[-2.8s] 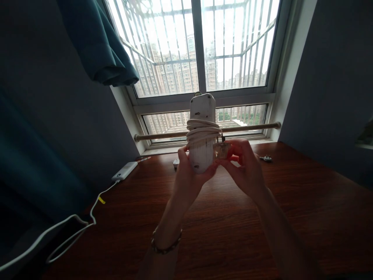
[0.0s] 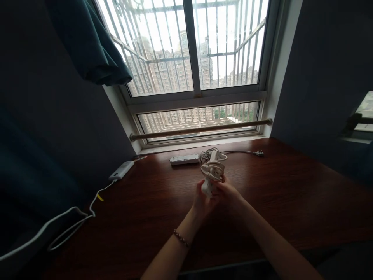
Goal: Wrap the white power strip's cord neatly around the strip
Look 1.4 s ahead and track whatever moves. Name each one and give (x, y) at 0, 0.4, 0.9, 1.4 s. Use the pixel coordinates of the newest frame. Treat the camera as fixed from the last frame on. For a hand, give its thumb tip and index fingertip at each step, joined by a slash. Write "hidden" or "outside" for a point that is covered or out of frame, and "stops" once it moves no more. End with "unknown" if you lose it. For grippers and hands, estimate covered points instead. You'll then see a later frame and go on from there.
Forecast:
white power strip with wrapped cord: (212, 173) (217, 175) (220, 172) (228, 170)
left hand: (206, 178)/(215, 178) (210, 183)/(219, 183) (213, 181)/(221, 182) (217, 184)/(224, 191)
right hand: (212, 179)/(214, 173) (216, 183)/(219, 174) (219, 180)/(224, 170) (227, 175)/(233, 167)

